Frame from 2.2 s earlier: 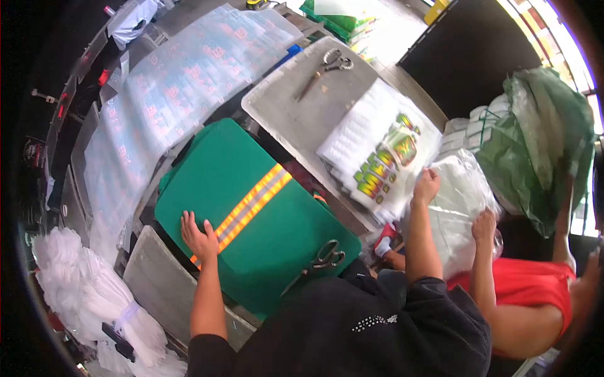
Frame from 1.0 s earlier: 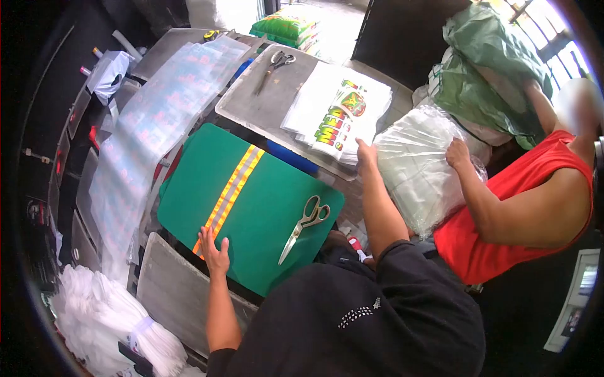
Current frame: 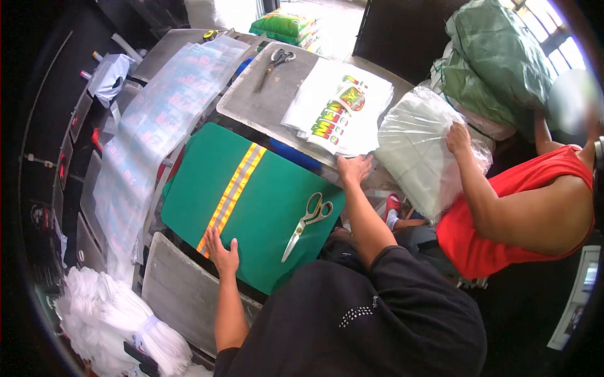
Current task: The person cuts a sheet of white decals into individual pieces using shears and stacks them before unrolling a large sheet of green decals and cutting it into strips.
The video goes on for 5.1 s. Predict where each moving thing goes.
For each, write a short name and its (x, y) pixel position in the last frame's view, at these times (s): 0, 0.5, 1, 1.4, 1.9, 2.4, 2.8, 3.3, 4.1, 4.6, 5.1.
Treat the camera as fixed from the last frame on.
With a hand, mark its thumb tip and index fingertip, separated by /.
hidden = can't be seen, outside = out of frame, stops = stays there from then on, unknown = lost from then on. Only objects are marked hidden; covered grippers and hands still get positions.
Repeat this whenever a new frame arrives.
stack of white decal sheets with colorful logo: (338, 107) (338, 108) (338, 108) (338, 108) (342, 109) (328, 109) (332, 112) (335, 109) (328, 125) (317, 142) (292, 141)
right hand: (340, 154)/(365, 150) (337, 158)/(360, 149) (361, 163)/(369, 157) (357, 159)/(367, 159) (363, 149)/(363, 154) (353, 131)/(343, 120) (376, 129)/(357, 126) (352, 144)/(359, 137) (371, 144)/(360, 150) (367, 132)/(361, 134) (334, 128)/(334, 122)

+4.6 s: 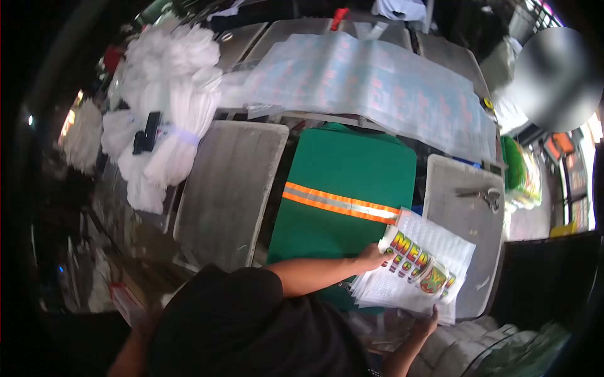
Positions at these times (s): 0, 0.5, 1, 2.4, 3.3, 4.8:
stack of white decal sheets with colorful logo: (415, 266) (411, 248) (237, 201) (184, 237) (134, 182) hidden
left hand: (396, 253)/(392, 248) (361, 232)/(362, 229) (199, 219)/(205, 219) (160, 247)/(164, 247) (122, 181)/(121, 179) (210, 215)/(214, 209)
right hand: (434, 307)/(431, 301) (431, 287)/(437, 282) (276, 215)/(286, 203) (204, 245)/(212, 237) (142, 189)/(149, 185) (321, 303)/(331, 301)

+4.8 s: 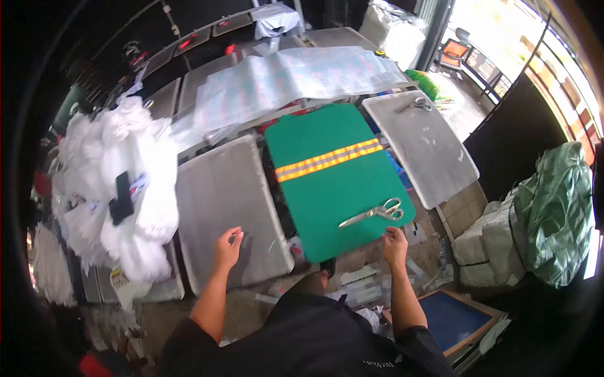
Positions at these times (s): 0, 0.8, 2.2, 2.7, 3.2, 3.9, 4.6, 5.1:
large silver shears: (372, 213) (367, 166) (426, 118) (426, 118) (426, 118) (426, 118) (431, 125) (413, 224)
large translucent DepED decal sheet: (293, 80) (293, 80) (319, 75) (309, 67) (316, 75) (323, 114) (312, 151) (286, 169)
left hand: (241, 229)/(239, 225) (303, 93)/(302, 87) (278, 113)/(273, 115) (285, 116)/(280, 118) (268, 118)/(263, 128) (255, 177)/(255, 179) (290, 236)/(289, 237) (245, 271)/(244, 270)
right hand: (382, 235)/(387, 227) (376, 179)/(380, 178) (382, 79)/(389, 75) (378, 48)/(377, 46) (433, 68)/(432, 70) (428, 76)/(431, 76) (433, 137)/(435, 133) (413, 221)/(417, 217)

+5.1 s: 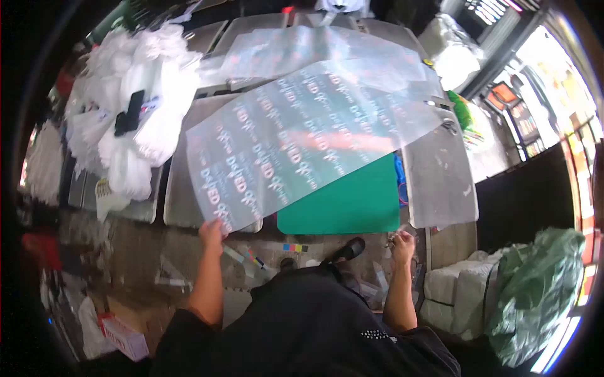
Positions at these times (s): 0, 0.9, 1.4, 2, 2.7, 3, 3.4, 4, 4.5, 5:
large silver shears: (396, 236) (403, 216) (407, 230) (387, 247) (368, 231) (368, 225) (366, 216) (368, 203) (368, 192) (368, 184)
large translucent DepED decal sheet: (297, 137) (319, 138) (315, 145) (305, 151) (304, 156) (302, 156) (302, 156) (300, 153) stops
left hand: (219, 217)/(219, 216) (355, 189)/(351, 165) (347, 208)/(345, 184) (356, 201)/(351, 181) (360, 208)/(360, 187) (362, 205)/(362, 201) (361, 206)/(363, 202) (363, 208)/(360, 204) stops
right hand: (397, 232)/(403, 231) (399, 218)/(405, 209) (415, 244)/(410, 233) (388, 261)/(388, 261) (365, 239)/(365, 248) (365, 234)/(367, 244) (362, 221)/(366, 230) (364, 207)/(367, 217) (365, 196)/(366, 207) (365, 186)/(367, 198)

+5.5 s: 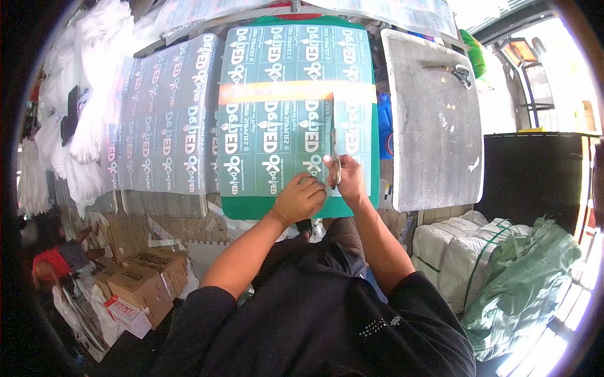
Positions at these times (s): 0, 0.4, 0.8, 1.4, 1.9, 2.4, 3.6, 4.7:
large silver shears: (334, 145) (335, 124) (333, 108) (334, 87) (333, 79) (333, 71) (324, 247) (292, 224)
large translucent DepED decal sheet: (234, 116) (235, 111) (236, 108) (235, 105) (234, 105) (234, 105) (214, 121) (207, 133)
left hand: (322, 197)/(324, 192) (329, 202)/(338, 187) (328, 200)/(337, 183) (328, 200)/(337, 182) (329, 200)/(337, 183) (329, 200)/(337, 183) (278, 193)/(278, 167) (278, 187)/(274, 162)
right hand: (325, 153)/(331, 164) (327, 131)/(333, 145) (323, 113)/(328, 127) (325, 91)/(326, 106) (324, 80)/(328, 96) (324, 68)/(326, 84) (320, 268)/(325, 261) (280, 232)/(289, 239)

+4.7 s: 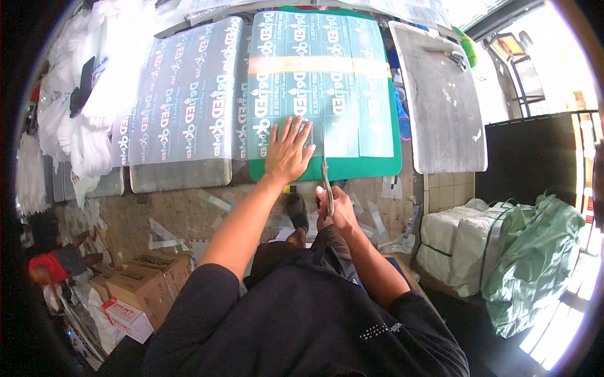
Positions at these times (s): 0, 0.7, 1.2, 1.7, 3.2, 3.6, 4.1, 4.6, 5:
large silver shears: (327, 179) (329, 170) (328, 155) (325, 139) (321, 106) (320, 80) (320, 65) (319, 55) (319, 49)
left hand: (311, 143)/(308, 119) (325, 184)/(329, 151) (325, 184)/(327, 150) (327, 184)/(327, 151) (330, 182)/(326, 152) (330, 182)/(328, 148) (322, 176)/(327, 147) stops
right hand: (316, 186)/(321, 198) (321, 181)/(325, 193) (319, 163)/(326, 176) (318, 148)/(324, 160) (312, 109)/(318, 124) (313, 83)/(317, 100) (313, 68)/(317, 83) (311, 55)/(314, 71) (312, 46)/(315, 62)

